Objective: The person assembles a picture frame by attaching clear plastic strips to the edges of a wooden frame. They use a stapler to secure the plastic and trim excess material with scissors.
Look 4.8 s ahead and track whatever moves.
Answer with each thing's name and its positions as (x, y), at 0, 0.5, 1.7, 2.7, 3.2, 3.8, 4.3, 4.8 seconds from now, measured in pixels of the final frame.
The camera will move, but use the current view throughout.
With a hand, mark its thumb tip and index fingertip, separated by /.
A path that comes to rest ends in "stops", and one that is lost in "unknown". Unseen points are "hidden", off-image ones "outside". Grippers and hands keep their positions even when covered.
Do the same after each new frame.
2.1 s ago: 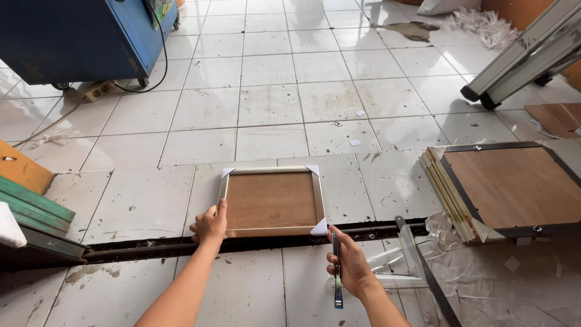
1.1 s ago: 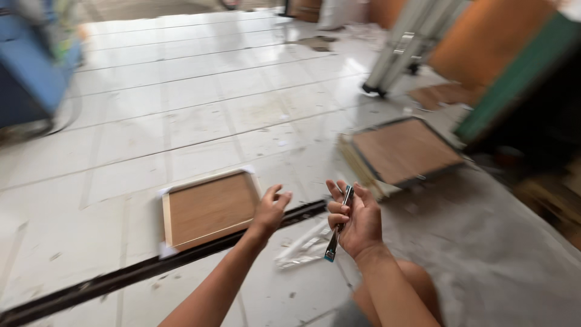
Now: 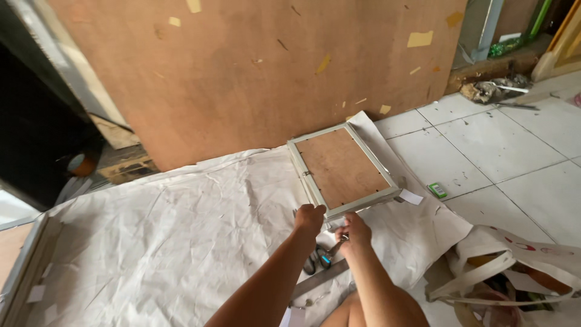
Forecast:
metal stapler with teal tips: (334, 249) (352, 269) (305, 269) (340, 313) stops
small gold picture frame with wooden backing: (341, 169) (377, 190) (208, 242) (234, 253) (244, 257) stops
clear plastic strip: hidden hidden hidden (247, 295) (255, 305) (250, 305) stops
left hand: (323, 209)/(321, 215) (357, 227)/(347, 228) (202, 263)/(216, 255) (237, 315)/(231, 309) (235, 316)/(234, 307) (237, 321)/(234, 312) (237, 309)/(236, 310) (232, 314)/(232, 304)
right hand: (344, 215)/(349, 219) (369, 226)/(372, 236) (297, 266)/(307, 246) (264, 299)/(259, 292) (273, 311)/(277, 307) (264, 304)/(269, 300) (264, 303)/(270, 298) (275, 298)/(277, 290)

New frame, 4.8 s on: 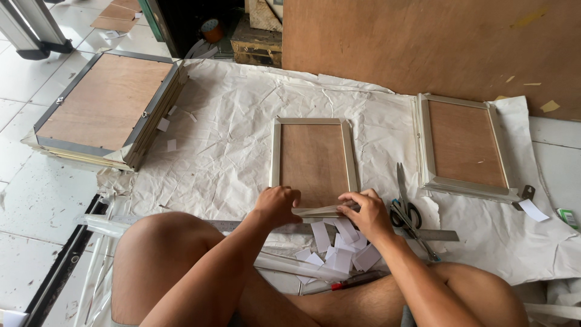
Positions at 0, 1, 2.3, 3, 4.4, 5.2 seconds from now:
small gold picture frame with wooden backing: (313, 165) (312, 165) (315, 165) (314, 166) (344, 149) (318, 166)
clear plastic strip: (316, 211) (313, 202) (326, 191) hidden (230, 209) (230, 209)
left hand: (297, 217)/(296, 209) (290, 197)/(290, 198) (296, 190)/(297, 190) (259, 176)/(242, 150) (290, 172)/(273, 182) (291, 181)/(262, 168)
right hand: (340, 210)/(342, 204) (340, 199)/(348, 198) (363, 190)/(363, 182) (356, 197)/(361, 182) (365, 177)/(367, 188) (351, 189)/(348, 196)

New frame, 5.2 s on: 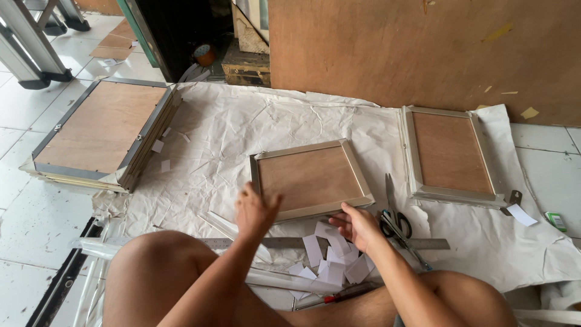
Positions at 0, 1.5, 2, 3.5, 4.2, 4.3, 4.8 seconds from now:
clear plastic strip: (313, 212) (312, 214) (314, 213) (309, 206) (310, 203) (309, 202) (300, 197)
left hand: (283, 196)/(254, 184) (298, 219)/(294, 218) (292, 211)/(294, 214) (276, 203)/(277, 197) (275, 198)/(276, 193) (276, 199)/(276, 193) (261, 195)/(266, 196)
right hand: (342, 202)/(340, 209) (326, 218)/(328, 216) (331, 213)/(333, 211) (346, 200)/(350, 198) (345, 196)/(351, 195) (345, 195)/(351, 194) (336, 194)/(338, 193)

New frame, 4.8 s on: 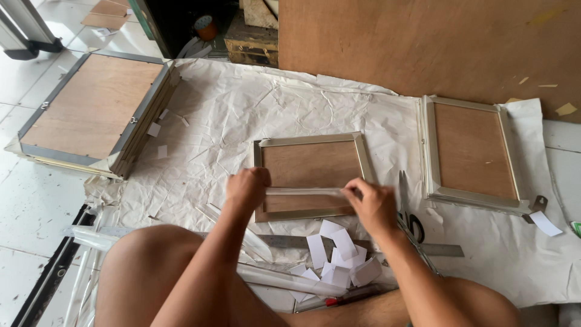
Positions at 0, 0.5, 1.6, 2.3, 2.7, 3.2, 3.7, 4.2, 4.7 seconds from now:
small gold picture frame with wooden backing: (312, 174) (312, 174) (338, 156) (314, 161) (312, 160) (310, 161) (306, 161) (307, 159) (307, 156)
clear plastic strip: (304, 192) (256, 236) hidden hidden hidden hidden hidden hidden hidden
left hand: (263, 186)/(267, 188) (252, 203)/(249, 188) (293, 170)/(287, 186) (290, 199)/(275, 189) (289, 193)/(270, 190) (303, 220)/(306, 209) (298, 205)/(301, 208) (292, 195)/(292, 197) (305, 219)/(303, 211)
right hand: (343, 191)/(345, 191) (287, 237)/(286, 230) (379, 189)/(374, 193) (345, 206)/(348, 208) (339, 203)/(336, 210) (340, 204)/(337, 211) (334, 207)/(335, 188) (334, 207)/(339, 199) (341, 206)/(343, 200)

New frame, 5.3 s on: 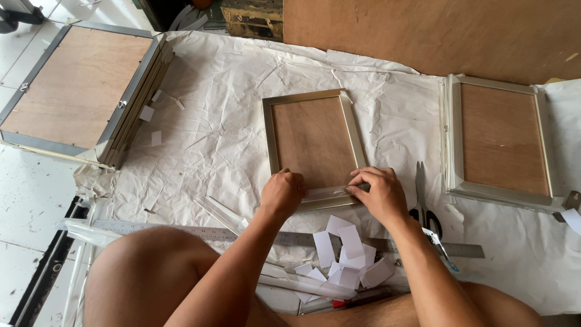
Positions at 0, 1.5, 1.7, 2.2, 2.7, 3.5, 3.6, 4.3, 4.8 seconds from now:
small gold picture frame with wooden backing: (312, 148) (319, 155) (319, 155) (318, 156) (322, 152) (335, 135) (334, 147) (330, 165) (333, 158)
clear plastic strip: (325, 193) (270, 202) (263, 236) (266, 235) (266, 235) hidden hidden hidden hidden
clear plastic strip: hidden hidden hidden hidden hidden hidden hidden (334, 199) (343, 192)
left hand: (301, 190)/(302, 192) (238, 186)/(240, 186) (239, 206)/(240, 201) (278, 191)/(271, 189) (279, 191)/(276, 190) (310, 211)/(311, 181) (321, 180)/(312, 175) (298, 176)/(286, 164) (320, 206)/(324, 198)
right hand: (350, 190)/(353, 186) (302, 213)/(296, 205) (282, 248)/(275, 234) (358, 200)/(365, 183) (378, 181)/(385, 177) (372, 178)/(377, 184) (338, 189)/(346, 191) (363, 185)/(355, 196) (362, 183)/(355, 191)

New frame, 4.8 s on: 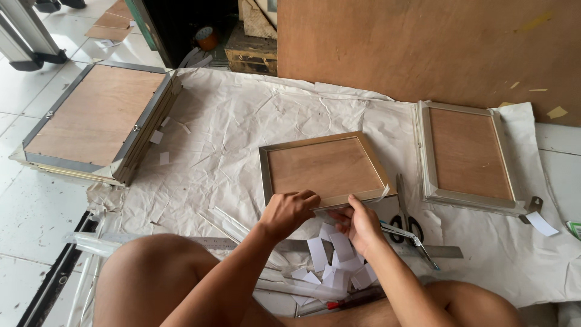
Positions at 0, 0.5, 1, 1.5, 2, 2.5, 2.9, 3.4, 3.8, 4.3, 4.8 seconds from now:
clear plastic strip: (332, 202) (320, 201) (318, 204) (317, 199) (321, 196) (322, 190) (323, 191) (324, 191) (327, 187) stops
left hand: (311, 213)/(315, 205) (303, 208)/(301, 206) (301, 205)/(299, 204) (296, 195)/(295, 197) (300, 195)/(295, 193) (298, 189)/(293, 187) (290, 186)/(289, 184) (289, 191)/(291, 187) (292, 187)/(294, 184) (291, 186)/(294, 183) (296, 181)/(298, 177)
right hand: (349, 194)/(344, 202) (334, 210)/(342, 206) (337, 207)/(338, 205) (337, 202)/(339, 198) (346, 194)/(346, 192) (347, 188)/(349, 183) (356, 198)/(356, 193) (364, 195)/(362, 186) (363, 194)/(361, 184) (364, 193)/(361, 184) (363, 199)/(360, 195)

